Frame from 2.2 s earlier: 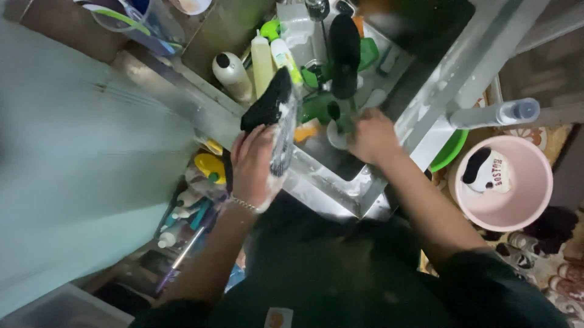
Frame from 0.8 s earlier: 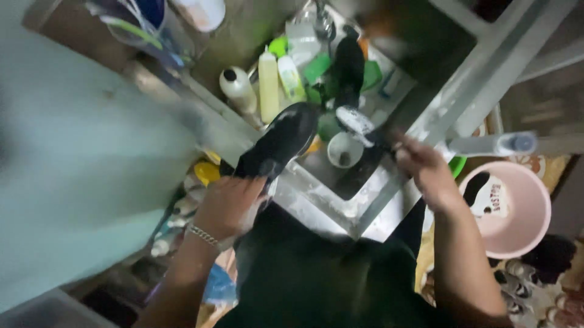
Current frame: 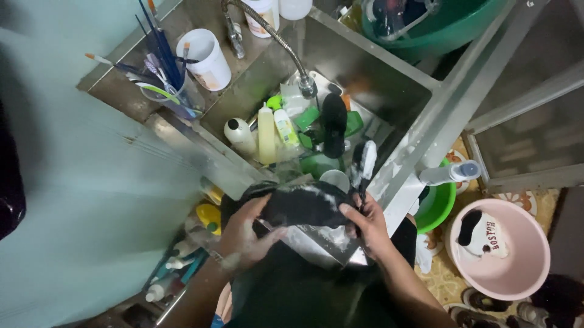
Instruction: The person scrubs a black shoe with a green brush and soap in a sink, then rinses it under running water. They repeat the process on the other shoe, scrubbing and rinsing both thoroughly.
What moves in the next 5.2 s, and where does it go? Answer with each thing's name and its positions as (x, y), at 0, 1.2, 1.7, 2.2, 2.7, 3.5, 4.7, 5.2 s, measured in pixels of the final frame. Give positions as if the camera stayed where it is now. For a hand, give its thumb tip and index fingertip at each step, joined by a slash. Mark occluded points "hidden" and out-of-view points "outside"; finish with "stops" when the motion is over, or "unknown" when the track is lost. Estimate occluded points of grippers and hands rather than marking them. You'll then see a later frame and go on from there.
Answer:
black shoe: (306, 206) (305, 206) (304, 210) (303, 209) (309, 205) (311, 188) (301, 185) (311, 188)
black-handled scrub brush: (364, 173) (330, 204) (332, 193) (339, 186) (298, 223) (343, 182) (345, 169) (326, 190)
left hand: (278, 231)/(268, 200) (336, 246)/(318, 219) (331, 252)/(320, 232) (331, 253)/(328, 226) (330, 232)/(328, 226) (251, 180)/(313, 172) (251, 186)/(296, 172) (257, 193)/(302, 178)
right hand: (341, 204)/(357, 205) (339, 225)/(342, 217) (338, 213)/(340, 211) (349, 202)/(349, 198) (310, 235)/(308, 228) (351, 202)/(351, 196) (346, 185)/(349, 181) (333, 202)/(334, 197)

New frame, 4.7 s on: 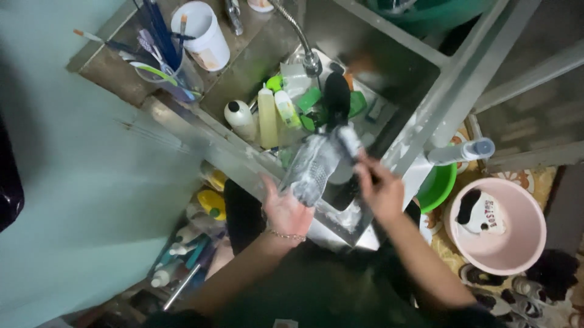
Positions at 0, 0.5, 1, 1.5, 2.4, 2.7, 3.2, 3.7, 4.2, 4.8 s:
black shoe: (310, 169) (319, 172) (323, 173) (299, 168) (276, 156) (278, 166) (278, 192) (313, 185) (323, 182) (328, 132)
black-handled scrub brush: (354, 151) (335, 173) (335, 172) (327, 161) (341, 164) (347, 165) (362, 167) (336, 177) (343, 174) (407, 160)
left hand: (259, 172)/(304, 156) (265, 179)/(310, 163) (269, 175)/(307, 162) (238, 162)/(273, 151) (270, 161)/(272, 158) (272, 172)/(249, 165) (290, 184)/(272, 149) (334, 175)/(323, 165) (337, 182)/(326, 177) (324, 160)/(321, 147)
right hand: (355, 168)/(358, 164) (343, 185)/(343, 180) (340, 188)/(342, 187) (338, 175)/(340, 172) (352, 169)/(357, 174) (341, 173)/(344, 173) (369, 184)/(370, 168) (341, 195)/(344, 185) (347, 190)/(348, 184) (414, 176)/(416, 168)

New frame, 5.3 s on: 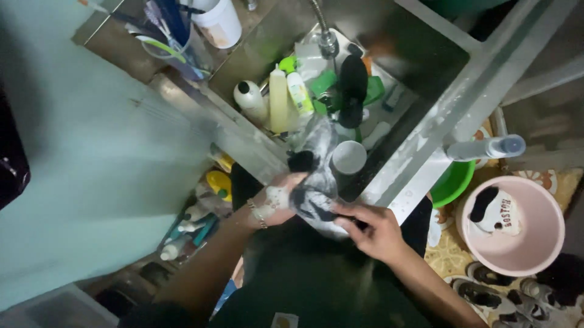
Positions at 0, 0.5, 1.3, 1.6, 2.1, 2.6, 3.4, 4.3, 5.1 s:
black shoe: (315, 173) (315, 171) (314, 173) (308, 177) (312, 182) (313, 182) (345, 141) (332, 151) (323, 129)
black-handled scrub brush: (323, 209) (329, 196) (333, 183) (313, 200) (335, 170) (335, 168) (370, 136) (367, 183) (344, 180)
left hand: (309, 179)/(320, 179) (304, 194)/(315, 184) (321, 217)/(312, 171) (311, 221)/(313, 194) (297, 208)/(314, 192) (307, 220)/(309, 183) (305, 199)/(308, 177) (307, 165)/(312, 156) (291, 141)/(296, 127)
right hand: (337, 223)/(335, 212) (337, 209)/(335, 199) (342, 195)/(340, 186) (330, 210)/(329, 206) (349, 182)/(346, 176) (348, 184)/(346, 180) (379, 171)/(355, 169) (360, 183)/(358, 187) (353, 187)/(345, 189)

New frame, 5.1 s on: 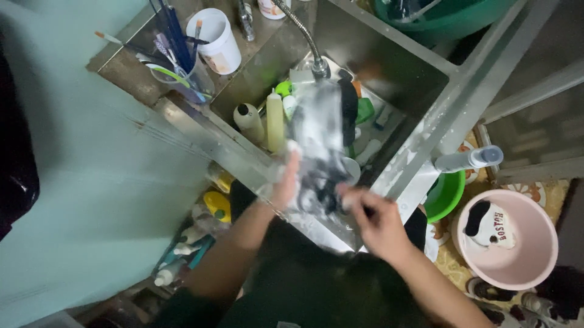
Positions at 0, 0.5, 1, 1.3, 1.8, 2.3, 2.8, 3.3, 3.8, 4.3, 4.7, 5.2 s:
black shoe: (318, 148) (314, 146) (315, 139) (308, 133) (326, 150) (309, 140) (308, 149) (307, 151) (306, 144) (311, 145) (308, 147) (320, 157)
black-handled scrub brush: (339, 193) (338, 195) (337, 192) (333, 200) (350, 190) (334, 188) (324, 199) (333, 202) (326, 207) (338, 182) (325, 214) (350, 178)
left hand: (287, 160)/(291, 147) (288, 169)/(292, 148) (304, 153)/(288, 141) (286, 144)/(280, 135) (296, 162)/(301, 148) (299, 154)/(298, 142) (285, 152)/(285, 140) (288, 161)/(281, 144) (289, 153)/(286, 149) (300, 144)/(284, 137) (298, 157)/(289, 150) (300, 158)/(298, 150)
right hand: (348, 199)/(341, 202) (354, 209)/(351, 213) (352, 204)/(343, 194) (350, 205)/(342, 196) (355, 189)/(351, 189) (341, 196)/(337, 196) (336, 205)/(330, 205) (353, 214)/(348, 215) (342, 218)/(330, 205) (353, 206)/(348, 200) (345, 222)/(336, 211) (363, 204)/(361, 201)

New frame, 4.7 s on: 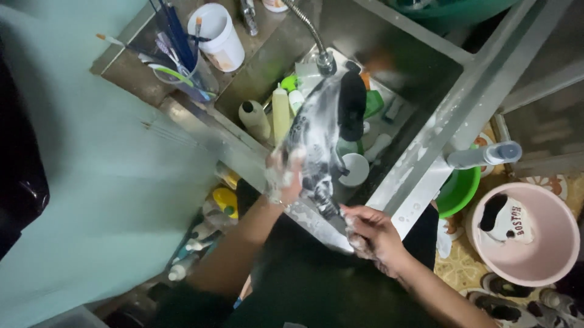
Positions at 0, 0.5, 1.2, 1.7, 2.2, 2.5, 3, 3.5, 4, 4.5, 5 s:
black shoe: (315, 141) (327, 150) (312, 147) (311, 145) (320, 156) (308, 149) (310, 140) (313, 141) (336, 151) (328, 143) (345, 159)
black-handled scrub brush: (332, 210) (358, 173) (337, 204) (334, 212) (345, 201) (337, 209) (343, 198) (339, 190) (358, 189) (340, 196) (377, 188)
left hand: (304, 151)/(295, 144) (306, 152)/(304, 144) (290, 155)/(292, 152) (291, 149)/(287, 135) (298, 156)/(292, 153) (296, 150)/(287, 142) (296, 150)/(294, 144) (295, 139)/(292, 136) (312, 157)/(314, 153) (317, 158)/(315, 153) (313, 159)/(318, 146)
right hand: (352, 217)/(344, 206) (371, 199)/(368, 196) (359, 219)/(349, 213) (350, 229)/(342, 225) (365, 220)/(358, 212) (349, 221)/(344, 223) (356, 214)/(351, 210) (350, 203)/(343, 199) (359, 198)/(352, 198) (355, 207)/(349, 208) (371, 198)/(365, 205)

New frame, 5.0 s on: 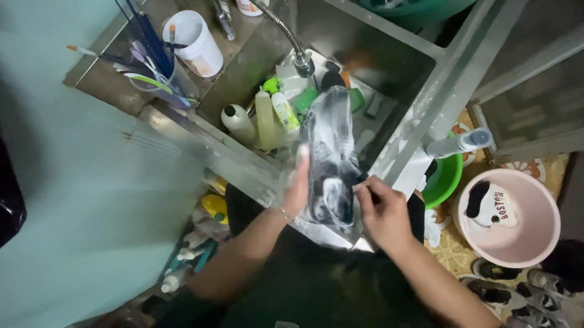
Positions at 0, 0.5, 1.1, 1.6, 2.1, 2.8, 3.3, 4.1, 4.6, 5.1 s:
black shoe: (330, 157) (308, 147) (303, 146) (299, 143) (311, 155) (322, 149) (314, 153) (318, 160) (313, 144) (308, 164)
black-handled scrub brush: (360, 182) (327, 195) (324, 199) (319, 211) (340, 182) (347, 202) (341, 188) (347, 177) (340, 203) (393, 162)
left hand: (299, 158)/(304, 145) (280, 148)/(282, 149) (284, 145)/(293, 150) (282, 154)/(276, 146) (287, 156)/(286, 157) (310, 151)/(292, 149) (284, 148)/(283, 157) (285, 154)/(301, 164) (297, 159)/(292, 154) (264, 148)/(266, 155)
right hand: (356, 192)/(350, 199) (343, 212)/(334, 208) (350, 216)/(338, 210) (342, 221)/(330, 212) (355, 206)/(354, 201) (352, 199)/(343, 193) (351, 205)/(346, 205) (364, 202)/(351, 183) (347, 205)/(337, 195) (398, 188)/(394, 193)

